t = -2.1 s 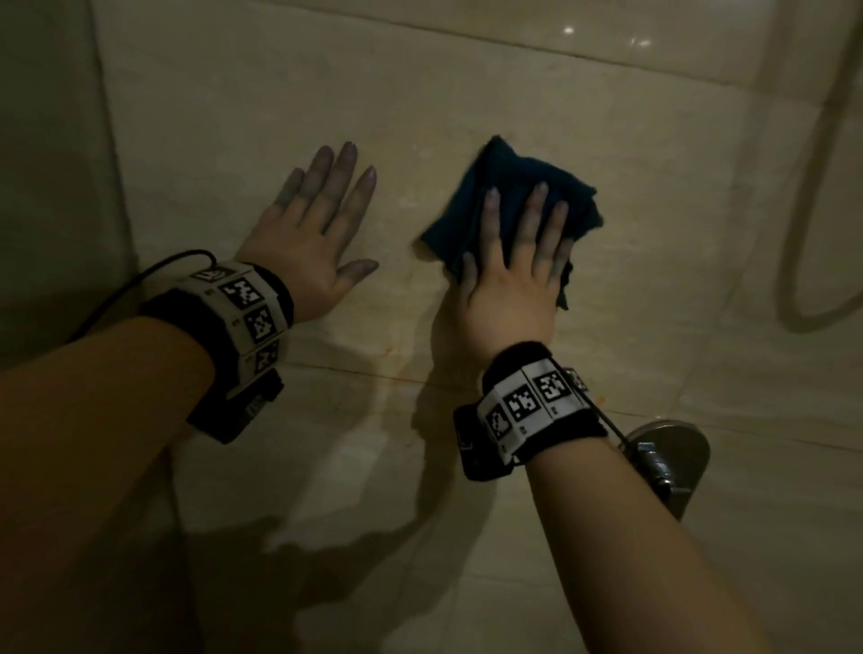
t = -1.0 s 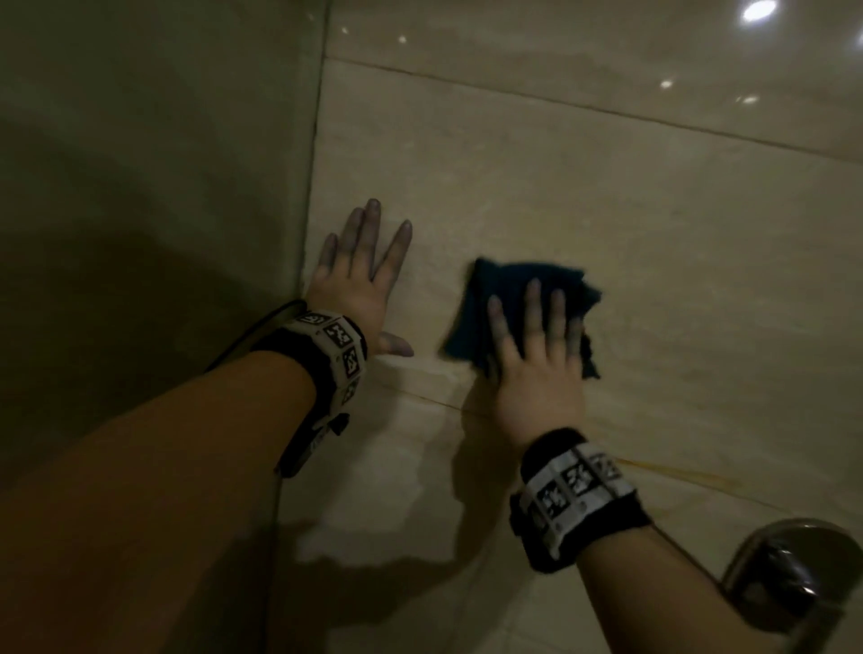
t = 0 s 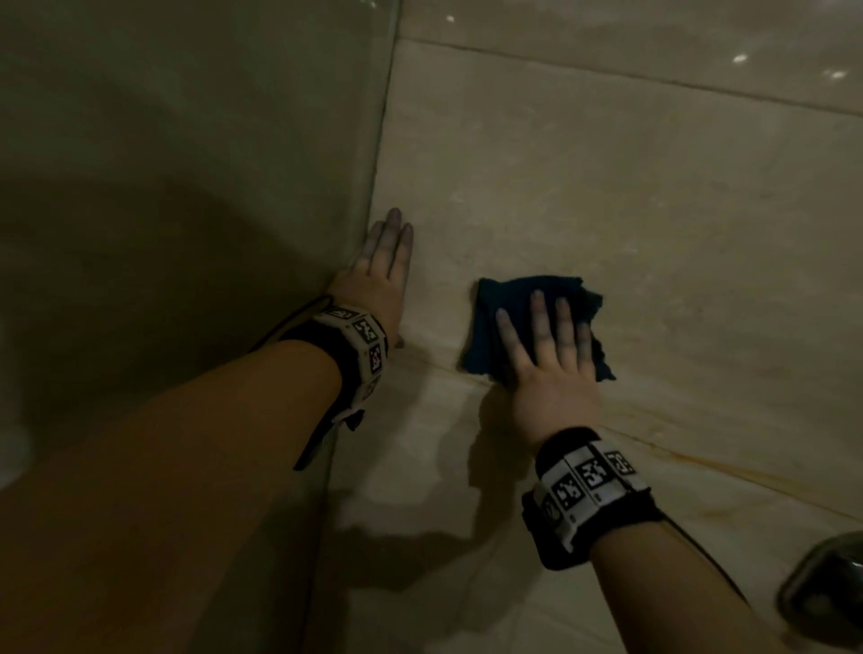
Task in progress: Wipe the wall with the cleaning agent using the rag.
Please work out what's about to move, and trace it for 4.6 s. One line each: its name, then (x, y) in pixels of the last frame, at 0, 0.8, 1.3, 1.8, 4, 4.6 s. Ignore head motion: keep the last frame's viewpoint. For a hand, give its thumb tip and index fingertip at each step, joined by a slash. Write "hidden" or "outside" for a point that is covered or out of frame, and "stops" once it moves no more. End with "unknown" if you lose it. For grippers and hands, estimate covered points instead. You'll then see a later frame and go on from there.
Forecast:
dark teal rag: (535, 325) (541, 329) (532, 288) (495, 311) (579, 393) (628, 408)
left hand: (410, 349)/(404, 223) (410, 332)/(405, 229) (403, 327)/(402, 233) (384, 344)/(386, 262) (539, 318)/(559, 206) (499, 385)/(493, 325)
right hand: (517, 368)/(508, 300) (535, 367)/(511, 307) (515, 329)/(493, 267) (483, 358)/(456, 298) (544, 425)/(572, 368) (596, 444)/(619, 388)

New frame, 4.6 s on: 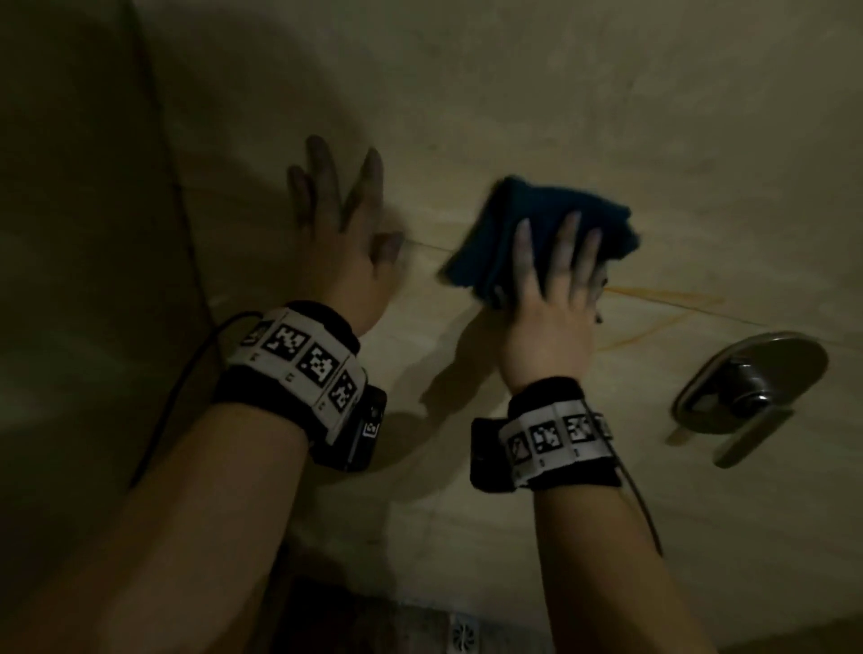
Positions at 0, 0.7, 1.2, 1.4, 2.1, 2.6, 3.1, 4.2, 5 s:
dark teal rag: (542, 240) (564, 292) (677, 298) (673, 299) (613, 331) (617, 333) (539, 367) (412, 282) (396, 244)
left hand: (389, 233)/(370, 149) (426, 272)/(405, 190) (463, 286)/(443, 210) (505, 310)/(501, 234) (472, 323)/(468, 240) (465, 346)/(443, 261) (425, 355)/(390, 275) (336, 349)/(308, 269) (323, 335)/(300, 242)
right hand: (509, 288)/(531, 216) (527, 328)/(554, 275) (626, 322)/(683, 278) (642, 343)/(676, 281) (586, 360)/(607, 329) (603, 352)/(623, 332) (535, 391)/(538, 376) (412, 300)/(408, 266) (400, 260)/(389, 216)

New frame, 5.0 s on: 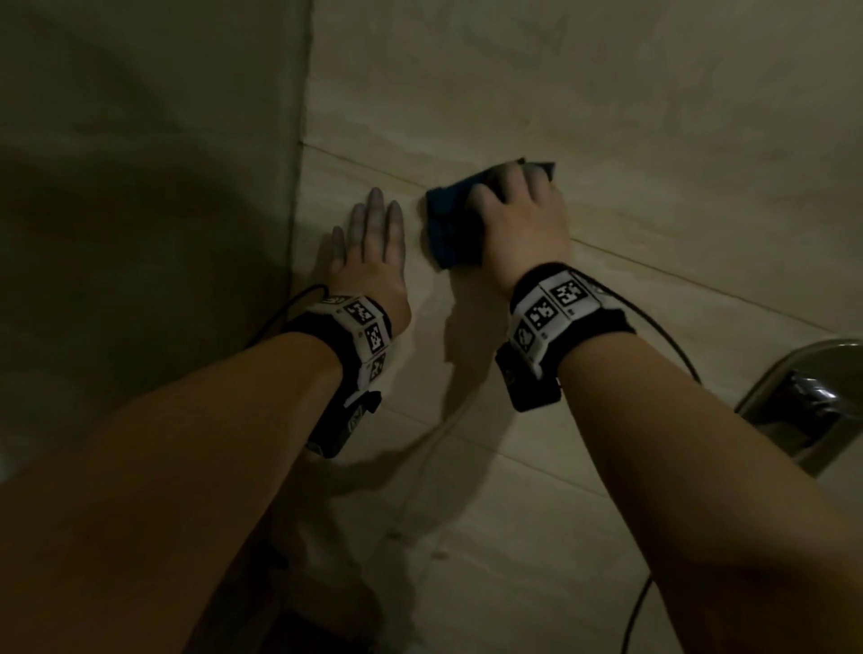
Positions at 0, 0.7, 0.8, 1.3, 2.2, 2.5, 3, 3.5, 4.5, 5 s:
dark teal rag: (476, 210) (551, 267) (566, 256) (575, 342) (662, 327) (713, 279) (795, 196) (678, 317) (734, 207) (646, 230)
left hand: (390, 295)/(389, 203) (439, 302)/(448, 210) (461, 304)/(482, 213) (474, 333)/(509, 245) (543, 337)/(589, 255) (558, 334)/(611, 251) (598, 294)/(673, 207) (594, 284)/(664, 194) (571, 213)/(653, 112) (489, 234)/(554, 135)
right hand: (478, 223)/(473, 186) (559, 288)/(555, 257) (576, 281)/(575, 256) (587, 370)/(578, 348) (669, 354)/(667, 324) (729, 310)/(738, 276) (811, 234)/(831, 191) (694, 341)/(692, 295) (763, 235)/(767, 190) (668, 248)/(666, 202)

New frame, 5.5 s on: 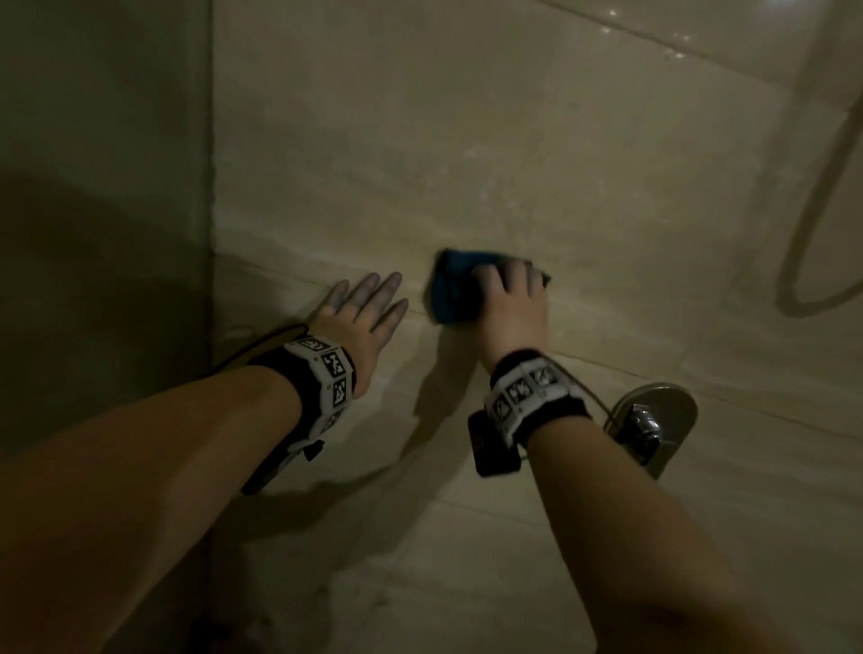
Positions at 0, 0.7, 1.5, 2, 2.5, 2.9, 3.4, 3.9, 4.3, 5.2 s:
dark teal rag: (471, 282) (407, 381) (363, 358) (374, 334) (390, 313) (458, 221) (472, 275) (480, 237) (480, 85) (393, 162)
left hand: (363, 365)/(400, 295) (303, 406)/(332, 331) (287, 407)/(276, 333) (287, 393)/(283, 316) (317, 361)/(310, 283) (359, 344)/(349, 261) (403, 335)/(380, 254) (431, 285)/(391, 211) (413, 274)/(381, 185) (345, 262)/(307, 177)
right hand: (486, 295)/(482, 262) (426, 417)/(419, 408) (369, 364)/(351, 342) (378, 345)/(366, 316) (398, 324)/(389, 299) (478, 241)/(472, 214) (480, 304)/(475, 291) (490, 265)/(483, 258) (511, 101)/(508, 66) (404, 183)/(404, 170)

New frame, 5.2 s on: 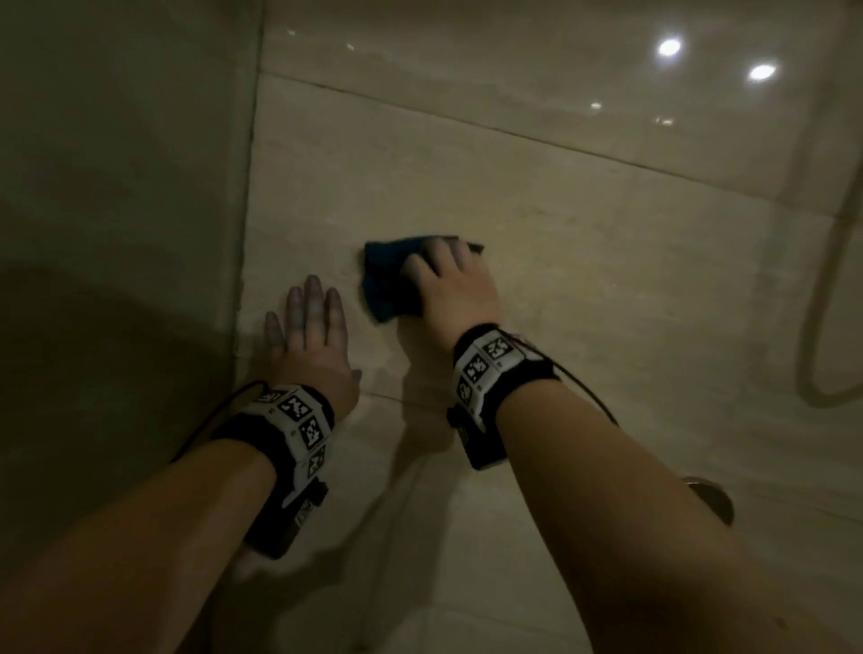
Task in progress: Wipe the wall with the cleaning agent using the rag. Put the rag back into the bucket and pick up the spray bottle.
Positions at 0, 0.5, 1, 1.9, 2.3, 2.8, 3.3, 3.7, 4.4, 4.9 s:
dark teal rag: (407, 274) (504, 242) (590, 238) (594, 340) (632, 420) (765, 559) outside outside hidden hidden
left hand: (362, 364)/(327, 288) (412, 333)/(386, 255) (460, 341)/(434, 254) (573, 296)/(562, 291) (617, 348)/(617, 347) (754, 440)/(746, 436) outside outside outside outside
right hand: (418, 293)/(417, 278) (511, 271)/(513, 247) (604, 261)/(605, 234) (607, 356)/(608, 331) (625, 428)/(656, 391) (781, 510)/(784, 512) outside outside outside outside

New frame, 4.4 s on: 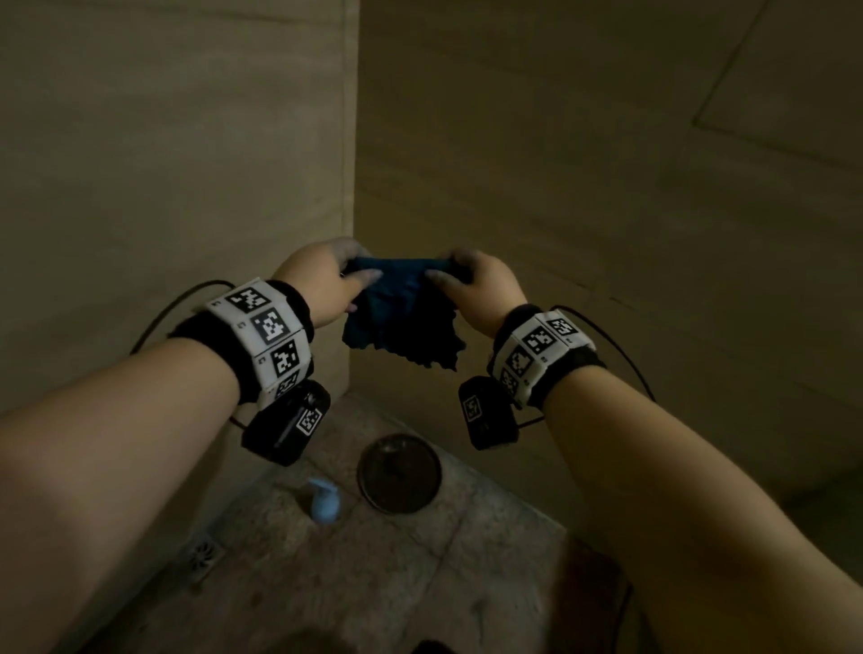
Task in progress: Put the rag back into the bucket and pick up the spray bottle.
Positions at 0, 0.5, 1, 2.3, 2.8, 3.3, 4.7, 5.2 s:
dark teal rag: (403, 309) (417, 393) (392, 445) (406, 462) (395, 470) (398, 473) (398, 473) hidden
light blue spray bottle: (324, 502) (324, 502) (324, 502) (324, 502) (324, 502) (324, 502) (319, 522) (347, 510)
left hand: (376, 266)/(374, 265) (401, 362)/(394, 359) (381, 421)/(377, 417) (375, 462)/(372, 457) (372, 470)/(371, 465) (373, 476)/(374, 470) (309, 537)/(308, 533) unknown
right hand: (426, 268)/(432, 267) (434, 362)/(443, 359) (407, 421)/(417, 412) (413, 455)/(417, 449) (403, 461)/(407, 458) (425, 464)/(424, 460) (325, 497)/(333, 486) (362, 478)/(365, 471)

